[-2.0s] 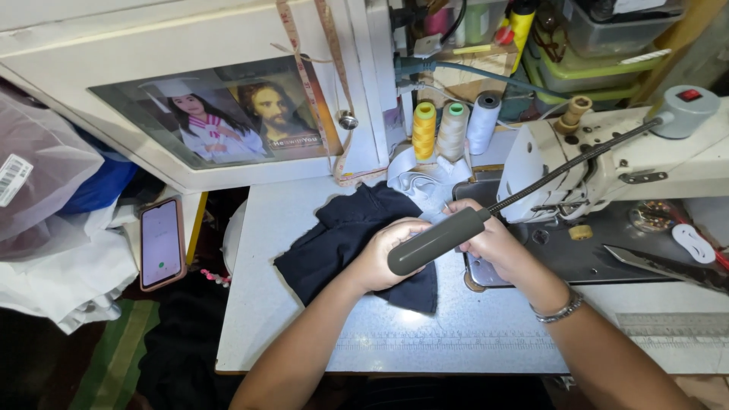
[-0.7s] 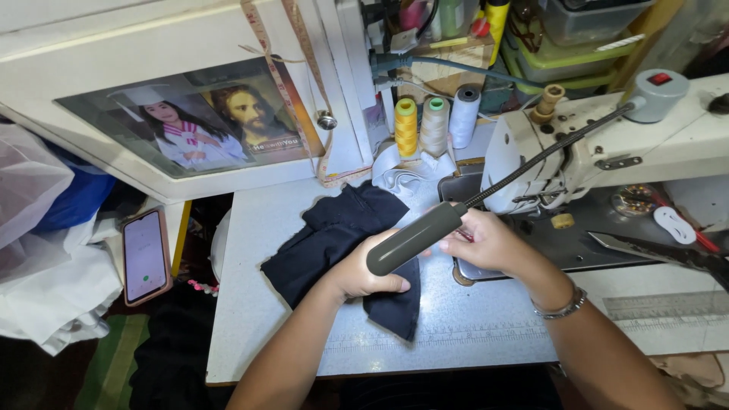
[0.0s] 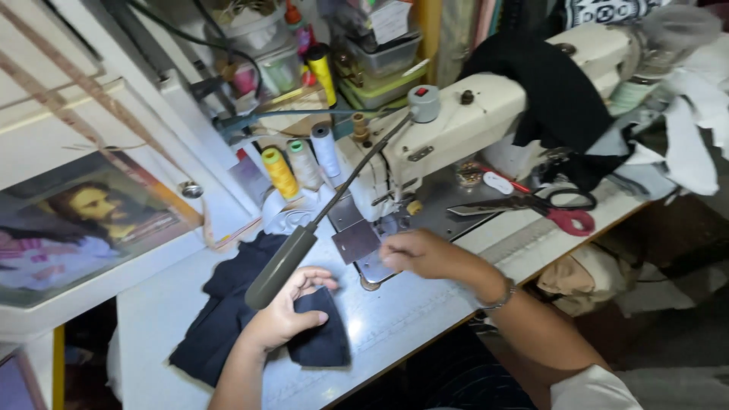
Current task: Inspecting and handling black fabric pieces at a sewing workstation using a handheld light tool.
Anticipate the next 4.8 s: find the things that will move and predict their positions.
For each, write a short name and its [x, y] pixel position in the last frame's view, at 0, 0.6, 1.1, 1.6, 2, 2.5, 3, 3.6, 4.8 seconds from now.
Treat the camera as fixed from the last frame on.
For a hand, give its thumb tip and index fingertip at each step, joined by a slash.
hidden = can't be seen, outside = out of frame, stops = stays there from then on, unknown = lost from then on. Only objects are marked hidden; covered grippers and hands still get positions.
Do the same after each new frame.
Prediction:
black fabric piece: [245, 313] [242, 316] [238, 317] [220, 313] [220, 313] [217, 312] stops
left hand: [327, 317]/[332, 276] [326, 304]/[331, 279] [317, 295]/[323, 274] [288, 273]/[271, 269] [289, 268]/[266, 258] [285, 269]/[267, 258] [281, 272]/[265, 256] [288, 274]/[275, 257] [287, 274]/[274, 259]
right hand: [387, 260]/[395, 267] [569, 164]/[573, 171] [579, 189]/[556, 162] [495, 249]/[476, 237] [300, 267]/[306, 260] [305, 251]/[310, 250] [308, 258]/[303, 250] [293, 279]/[292, 272] [296, 281]/[297, 275]

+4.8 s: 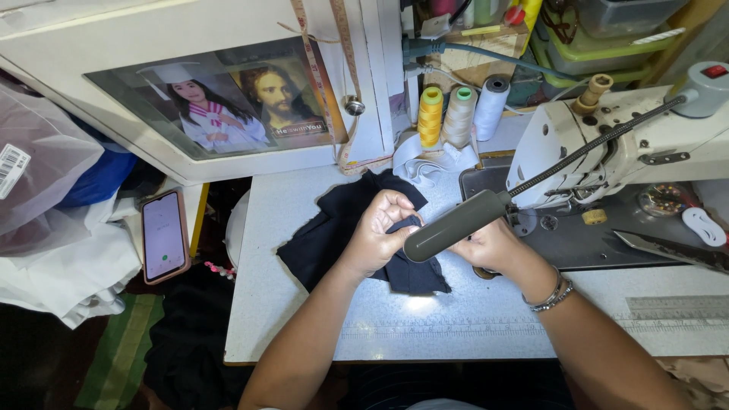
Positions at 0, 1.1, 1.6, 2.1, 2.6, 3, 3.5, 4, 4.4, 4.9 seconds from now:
left hand: [417, 227]/[411, 206] [377, 196]/[372, 185] [386, 204]/[382, 191] [420, 240]/[424, 233] [414, 236]/[414, 225] [423, 244]/[430, 250] [411, 235]/[428, 218] [425, 243]/[436, 227] stops
right hand: [429, 239]/[430, 233] [436, 248]/[437, 236] [413, 243]/[415, 218] [429, 244]/[429, 224] [437, 234]/[437, 221] [442, 221]/[442, 214] [440, 232]/[445, 242] [433, 230]/[448, 248] [438, 235]/[453, 255] [432, 234]/[448, 254]

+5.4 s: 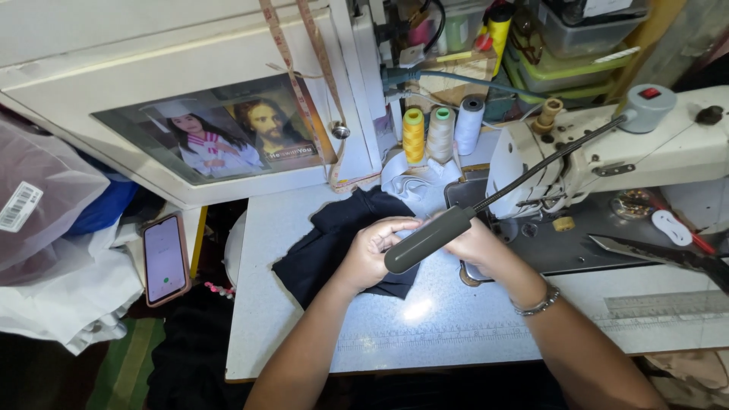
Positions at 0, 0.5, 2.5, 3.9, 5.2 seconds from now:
black fabric piece: [333, 241] [329, 236] [364, 243] [346, 253] [387, 319]
left hand: [413, 253]/[419, 225] [393, 253]/[406, 214] [351, 234]/[344, 221] [364, 259]/[363, 240] [325, 336]/[314, 331]
right hand: [419, 235]/[430, 242] [413, 240]/[418, 242] [680, 365]/[665, 308] [380, 321]/[384, 305] [517, 310]/[522, 299]

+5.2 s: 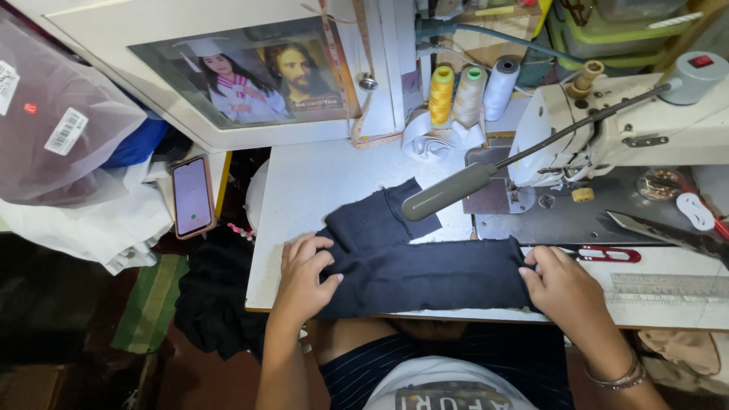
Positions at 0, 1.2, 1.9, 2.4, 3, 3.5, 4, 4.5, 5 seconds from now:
black fabric piece: [399, 268] [338, 271] [531, 300] [526, 302] [473, 275] [464, 274] [456, 276] [445, 284] [451, 286]
red thread snips: [604, 254] [604, 254] [587, 219] [578, 211] stops
left hand: [339, 277]/[329, 271] [253, 322]/[245, 328] [379, 311]/[383, 299] [503, 300]/[498, 252] [441, 232]/[444, 237] [434, 248]/[435, 225] [429, 240]/[420, 238] [424, 251]/[415, 249] [430, 255]/[421, 253]
right hand: [525, 272]/[533, 263] [433, 234]/[451, 227] [588, 267]/[572, 250] [545, 272]/[533, 252] [489, 238]/[492, 218] [476, 233]/[476, 223] [475, 237]/[474, 222] [473, 244]/[473, 237] [466, 254]/[463, 232]

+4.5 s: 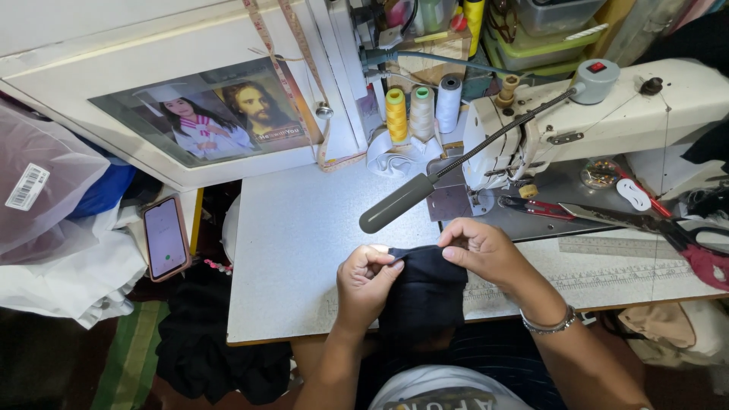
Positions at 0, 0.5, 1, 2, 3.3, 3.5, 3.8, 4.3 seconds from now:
black fabric piece: [421, 292] [424, 292] [429, 277] [425, 283] [424, 284] [423, 284] [426, 284] [420, 279]
left hand: [398, 262]/[389, 261] [403, 265]/[394, 264] [404, 260]/[387, 246] [411, 262]/[401, 228] [408, 260]/[400, 231] [409, 262]/[404, 234] [412, 263]/[410, 237] [399, 256]/[398, 241]
right hand: [442, 249]/[442, 243] [432, 259]/[428, 238] [417, 219]/[422, 230] [423, 235]/[422, 241] [452, 243]/[450, 259] [437, 239]/[429, 245] [435, 244]/[430, 252] [456, 256]/[454, 261]

